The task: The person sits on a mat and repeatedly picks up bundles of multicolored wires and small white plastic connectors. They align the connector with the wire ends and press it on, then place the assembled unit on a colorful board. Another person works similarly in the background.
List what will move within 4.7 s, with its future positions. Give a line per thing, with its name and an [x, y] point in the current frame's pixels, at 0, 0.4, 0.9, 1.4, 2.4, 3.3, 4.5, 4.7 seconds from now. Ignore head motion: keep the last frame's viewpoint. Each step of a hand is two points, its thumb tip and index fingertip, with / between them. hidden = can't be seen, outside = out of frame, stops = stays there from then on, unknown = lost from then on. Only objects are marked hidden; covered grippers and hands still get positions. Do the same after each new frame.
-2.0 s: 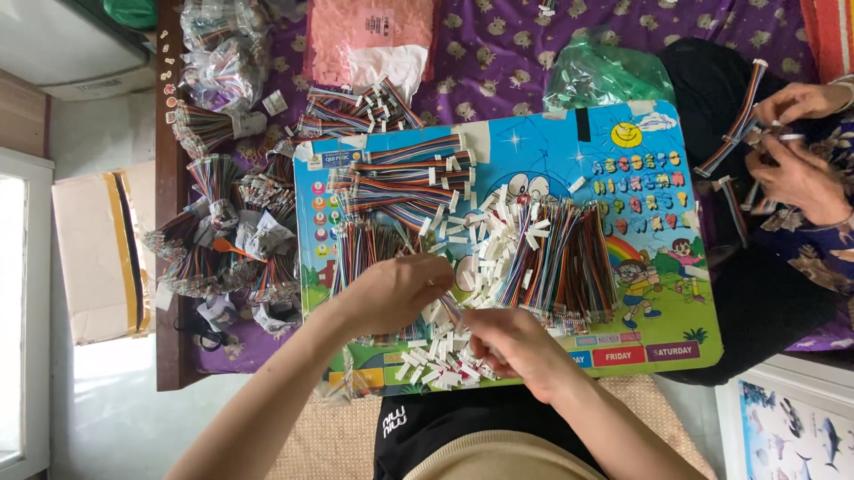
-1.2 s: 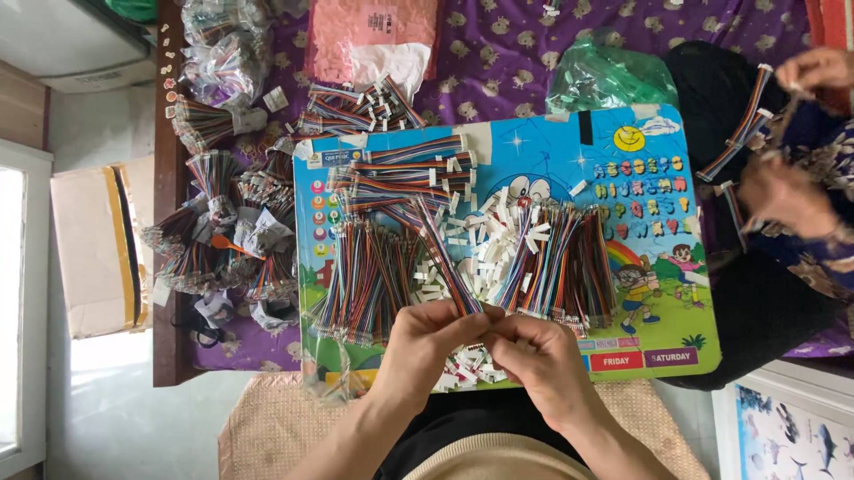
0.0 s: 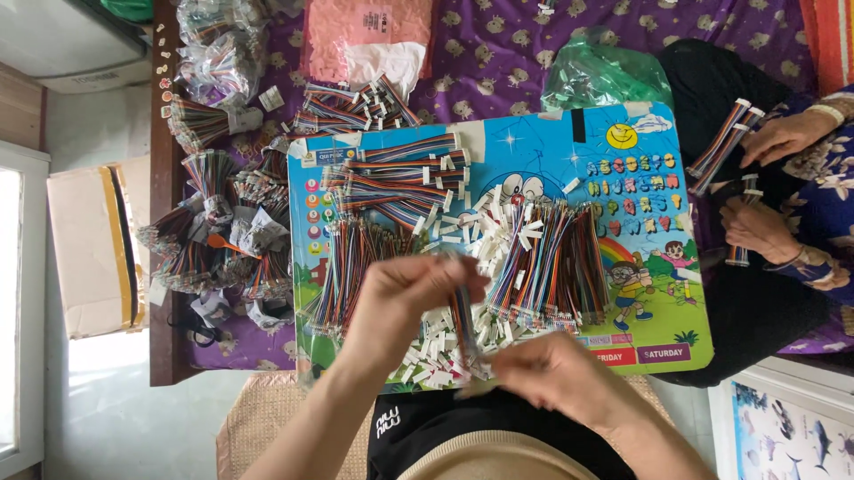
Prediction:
multicolored wire bundle: [462, 317] [461, 361] [465, 356] [461, 366] [430, 350] [426, 379] stops
white plastic connector: hidden hidden hidden hidden [496, 327] [493, 351] [497, 362] [498, 366]
left hand: [461, 270]/[477, 277] [500, 334]/[505, 346] [497, 329]/[492, 355] [494, 336]/[493, 360] [466, 342]/[474, 351] [481, 367]/[483, 379] [476, 372]/[473, 386] [476, 375]/[473, 388]
right hand: [498, 375]/[476, 379] [506, 305]/[493, 307] [504, 297]/[501, 316] [496, 306]/[480, 308] [509, 325]/[498, 313] [505, 359]/[493, 342] [506, 365]/[497, 355] [505, 364]/[496, 355]

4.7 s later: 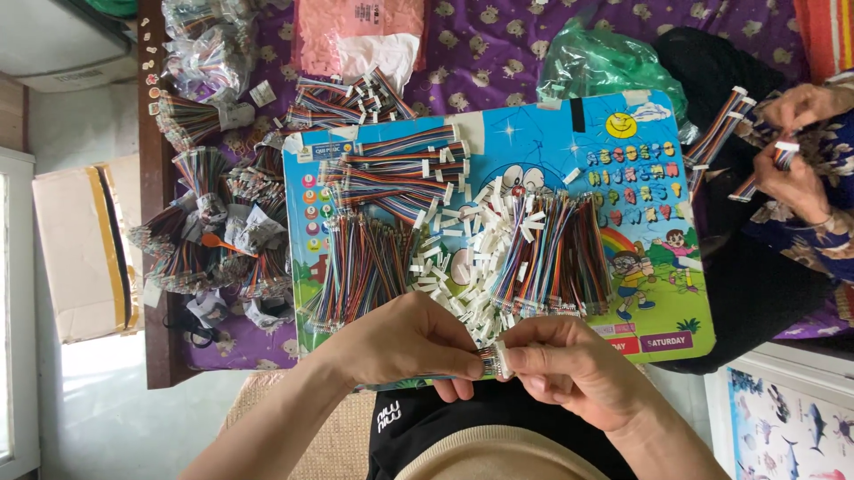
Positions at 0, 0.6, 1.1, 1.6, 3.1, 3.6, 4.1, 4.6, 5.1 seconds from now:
multicolored wire bundle: [424, 377] [423, 372] [419, 378] [426, 362] [429, 355] [428, 358] [416, 351] stops
white plastic connector: [502, 360] [499, 349] [496, 367] [502, 353] [504, 345] [503, 350] [494, 351] [491, 343] [488, 345]
left hand: [481, 370]/[478, 383] [485, 358]/[480, 371] [478, 373]/[480, 383] [477, 345]/[483, 337] [485, 336]/[465, 353] [479, 346]/[437, 365] [482, 342]/[458, 370] [472, 342]/[459, 365] [472, 352]/[443, 366]
right hand: [510, 359]/[499, 349] [500, 352]/[497, 343] [498, 368]/[491, 362] [509, 353]/[503, 345] [507, 344]/[502, 340] [506, 355]/[501, 344] [493, 355]/[491, 348] stops

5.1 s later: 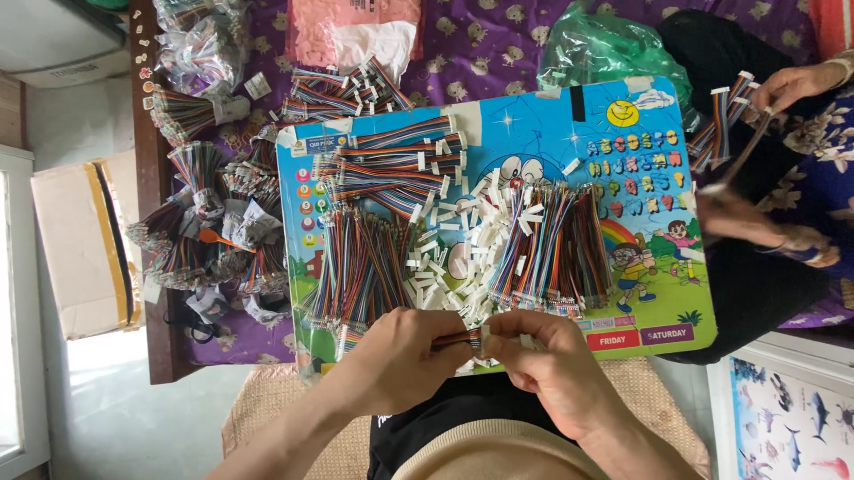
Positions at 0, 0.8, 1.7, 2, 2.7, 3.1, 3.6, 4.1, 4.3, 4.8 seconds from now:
multicolored wire bundle: hidden hidden hidden hidden [416, 323] [394, 282] [387, 289] [377, 309] [385, 347] [384, 386]
left hand: [467, 348]/[438, 361] [468, 332]/[456, 352] [404, 307]/[413, 285] [405, 326]/[419, 282] [407, 337]/[409, 323] [403, 351]/[425, 342] [407, 372]/[419, 375] [341, 252]/[372, 245] [401, 309]/[409, 318] [412, 359]/[416, 390]
right hand: [487, 346]/[482, 335] [488, 342]/[487, 332] [530, 295]/[515, 301] [481, 315]/[469, 318] [423, 312]/[424, 337] [424, 364]/[422, 364] [423, 382]/[423, 391] [430, 388]/[423, 387] [457, 316]/[477, 368] [432, 313]/[410, 311]

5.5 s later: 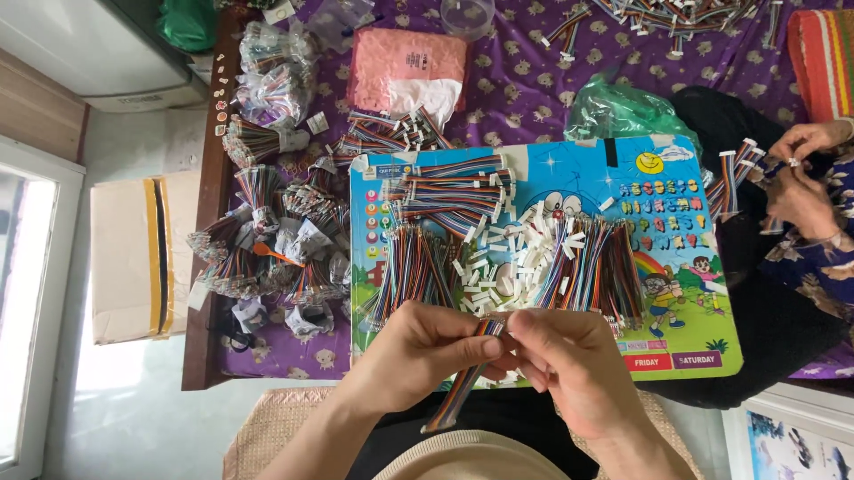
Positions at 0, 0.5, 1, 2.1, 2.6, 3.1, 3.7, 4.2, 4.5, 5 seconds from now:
multicolored wire bundle: [466, 373] [466, 383] [457, 348] [448, 368] [453, 352] [449, 368] [445, 380] [429, 374] [422, 371] [416, 369]
white plastic connector: hidden hidden hidden hidden hidden [503, 336] [510, 359] [500, 346] [495, 348] [491, 350]
left hand: [501, 349]/[510, 363] [501, 357]/[510, 374] [489, 326]/[494, 339] [489, 331]/[503, 349] [491, 324]/[500, 338] [495, 352]/[498, 368] [502, 373]/[503, 387] [486, 366]/[484, 380] [479, 363]/[475, 377] [478, 365]/[468, 379]
right hand: [518, 323]/[508, 340] [508, 328]/[486, 330] [508, 310]/[531, 353] [511, 310]/[513, 357] [513, 311]/[528, 350] [505, 328]/[494, 319] [501, 351]/[486, 347] [510, 354]/[498, 345] [504, 357]/[491, 345] [494, 354]/[486, 348]

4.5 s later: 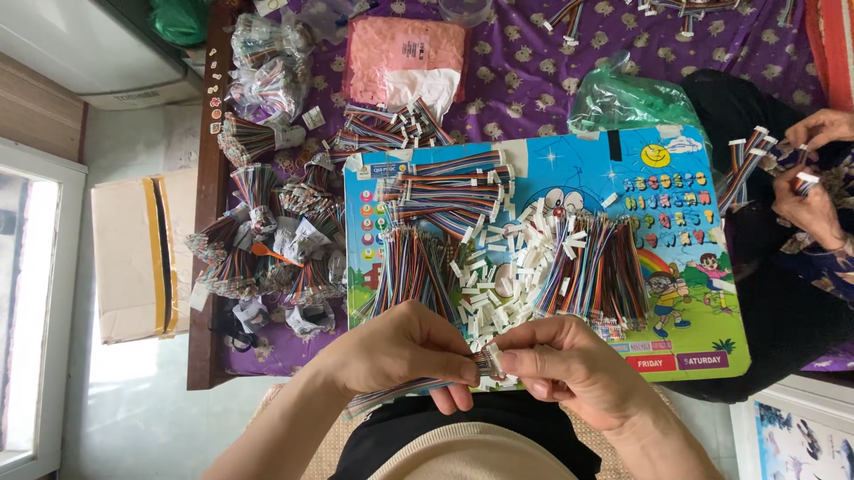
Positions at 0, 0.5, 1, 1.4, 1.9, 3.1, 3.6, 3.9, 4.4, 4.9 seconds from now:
multicolored wire bundle: [418, 385] [411, 383] [412, 387] [418, 370] [425, 354] [457, 186] [442, 187] stops
white plastic connector: [494, 359] [489, 361] [487, 357] [494, 359] [497, 345] [498, 175] [481, 158] stops
multicolored wire bundle: hidden hidden hidden hidden hidden hidden hidden [434, 288] [458, 285] [453, 309]
left hand: [477, 376]/[473, 388] [476, 376]/[466, 390] [475, 374]/[472, 387] [477, 368]/[464, 395] [468, 346]/[448, 364] [459, 215]/[483, 177] [438, 320]/[449, 315] [471, 321]/[494, 290] [475, 342]/[485, 359] [458, 287]/[467, 294]
right hand: [504, 364]/[491, 351] [494, 362]/[486, 354] [482, 361]/[478, 359] [484, 363]/[477, 362] [491, 352]/[486, 343] [539, 304]/[526, 315] [494, 320]/[488, 327] [468, 315]/[473, 341] [473, 355]/[464, 365] [474, 372]/[477, 391]

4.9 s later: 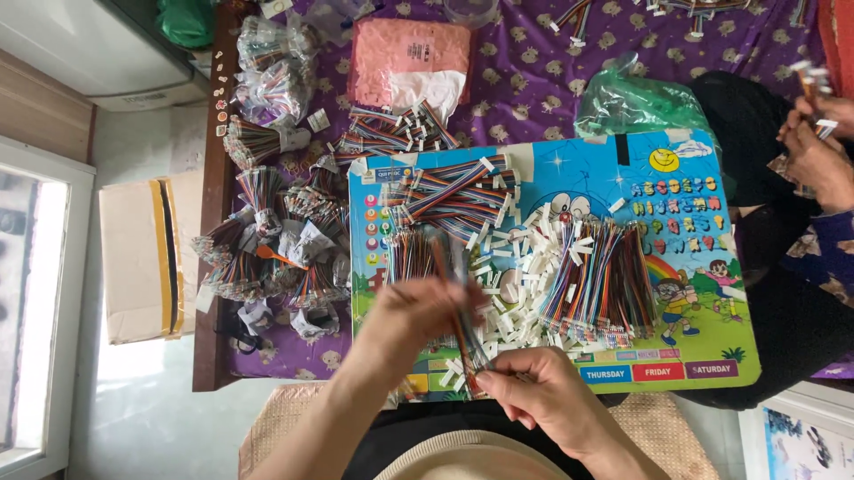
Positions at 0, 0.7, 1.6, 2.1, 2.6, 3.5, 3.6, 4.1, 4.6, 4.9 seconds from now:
multicolored wire bundle: [459, 317] [478, 375] [473, 378] [459, 363] [435, 378] [419, 391] stops
white plastic connector: hidden hidden hidden hidden [502, 325] [498, 368] [497, 368] [496, 367] [497, 371] [497, 375]
left hand: [465, 296]/[473, 302] [510, 339]/[516, 352] [513, 342]/[509, 360] [498, 335]/[507, 345] [484, 348]/[488, 364] [477, 386]/[476, 398] stops
right hand: [480, 380]/[483, 400] [502, 309]/[488, 306] [509, 316]/[502, 318] [507, 319]/[501, 310] [504, 326]/[490, 318] [509, 370]/[486, 358] [508, 371]/[484, 357] stops

